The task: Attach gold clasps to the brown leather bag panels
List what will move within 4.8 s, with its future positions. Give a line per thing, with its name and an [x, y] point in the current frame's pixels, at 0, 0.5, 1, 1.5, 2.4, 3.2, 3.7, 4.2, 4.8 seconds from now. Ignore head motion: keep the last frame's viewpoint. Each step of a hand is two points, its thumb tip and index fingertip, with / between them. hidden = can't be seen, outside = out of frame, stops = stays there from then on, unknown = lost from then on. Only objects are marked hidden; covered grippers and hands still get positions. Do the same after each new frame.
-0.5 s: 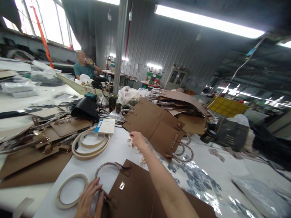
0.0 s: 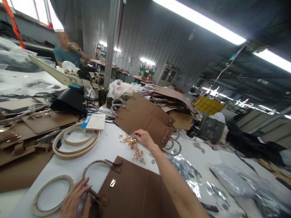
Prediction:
brown leather bag panel with handles: [143, 194] [143, 194] [143, 194] [145, 213] [143, 207] [141, 200] [142, 186] [140, 216] outside
small gold clasp: [134, 134] [132, 140] [129, 148] [126, 164] [124, 162] [120, 164] [121, 165] [119, 167] [116, 169]
small gold clasp: hidden hidden hidden hidden hidden hidden hidden [130, 131] [107, 208]
left hand: [89, 196]/[90, 186] [86, 196]/[88, 186] [97, 184]/[98, 174] [121, 160]/[118, 161] [121, 159]/[122, 157] [117, 158]/[122, 158] [102, 173]/[107, 158] [98, 211]/[94, 196] outside/[91, 217]
right hand: [135, 135]/[133, 135] [126, 135]/[126, 136] [127, 152]/[129, 147] [128, 164]/[127, 163] [126, 163]/[125, 163] [123, 165]/[120, 165] [129, 135]/[128, 137] [130, 134]/[131, 133] [109, 211]/[109, 210]

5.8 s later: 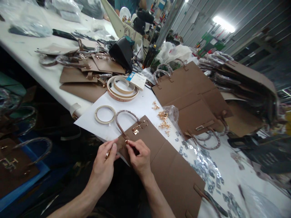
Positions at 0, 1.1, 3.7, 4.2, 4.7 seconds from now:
brown leather bag panel with handles: [160, 168] [162, 169] [157, 149] [154, 157] [151, 166]
small gold clasp: [108, 154] [109, 145] hidden hidden hidden
left hand: [116, 144]/[116, 140] [124, 142]/[122, 143] unknown
right hand: [129, 146]/[126, 142] [128, 147]/[124, 144] [172, 154]/[175, 148] [207, 166]/[204, 160] [202, 172]/[199, 169]

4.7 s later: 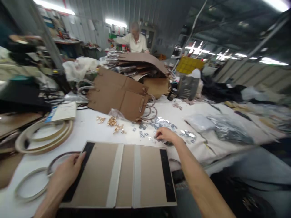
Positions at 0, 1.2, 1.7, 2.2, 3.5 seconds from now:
brown leather bag panel with handles: [123, 174] [122, 180] [116, 181] [112, 181] [110, 186]
square silver backing plate: [156, 137] [87, 164] [80, 169] [76, 172] [79, 175]
left hand: [87, 153]/[83, 159] [84, 176]/[79, 169] [84, 174]/[79, 168] [85, 175]/[79, 167] [85, 176]/[80, 169]
right hand: [158, 139]/[156, 138] [85, 165]/[86, 161] [79, 166]/[83, 163] [77, 171]/[77, 171] [82, 169]/[77, 174]

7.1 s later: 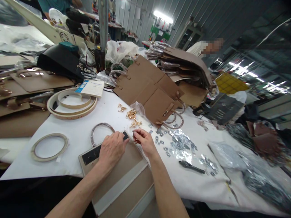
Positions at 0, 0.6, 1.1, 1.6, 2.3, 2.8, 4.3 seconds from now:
brown leather bag panel with handles: [122, 183] [122, 182] [121, 181] [119, 181] [130, 173] hidden [120, 202]
small silver backing plate: [134, 132] [125, 135] [124, 136] [124, 138] [126, 137] hidden [122, 140]
right hand: [133, 133]/[133, 133] [126, 137]/[125, 135] [124, 137]/[125, 134] [125, 138]/[125, 136] [170, 132]/[167, 132] [176, 146]/[176, 145] [176, 139]/[177, 140]

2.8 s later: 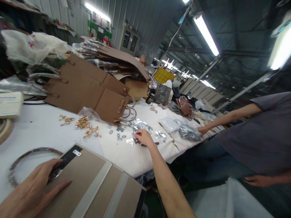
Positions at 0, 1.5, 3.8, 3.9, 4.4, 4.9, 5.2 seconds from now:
brown leather bag panel with handles: hidden outside [98, 180] [87, 203] outside outside outside
small silver backing plate: hidden [69, 158] [87, 148] [84, 148] [79, 154] [76, 155] [76, 156]
small silver backing plate: hidden [137, 130] hidden hidden [30, 200] [30, 200] [31, 198]
right hand: [136, 135]/[136, 135] [135, 130]/[137, 130] [46, 173]/[49, 171] [44, 176]/[50, 171] [28, 202]/[35, 195] [33, 198]/[29, 198] [37, 196]/[34, 193]

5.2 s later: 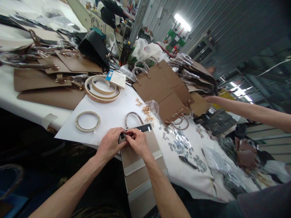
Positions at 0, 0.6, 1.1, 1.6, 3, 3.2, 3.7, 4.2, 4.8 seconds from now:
brown leather bag panel with handles: [145, 173] [146, 167] [147, 165] [146, 165] [142, 156] [142, 157] [144, 158] [144, 158] [144, 145]
black hand tool: [188, 162] [188, 162] [190, 162] [193, 155] [162, 127] [159, 125] [158, 120] [161, 122] [167, 129]
left hand: [127, 140]/[126, 133] [130, 141]/[128, 131] [152, 134]/[151, 128] [150, 130]/[148, 129] stops
right hand: [126, 136]/[125, 134] [167, 139]/[165, 135] [192, 165]/[189, 159] [195, 157]/[193, 154] [168, 118]/[162, 127] [162, 115]/[158, 123] [161, 108]/[159, 117] [164, 112]/[161, 122] [170, 119]/[165, 128]

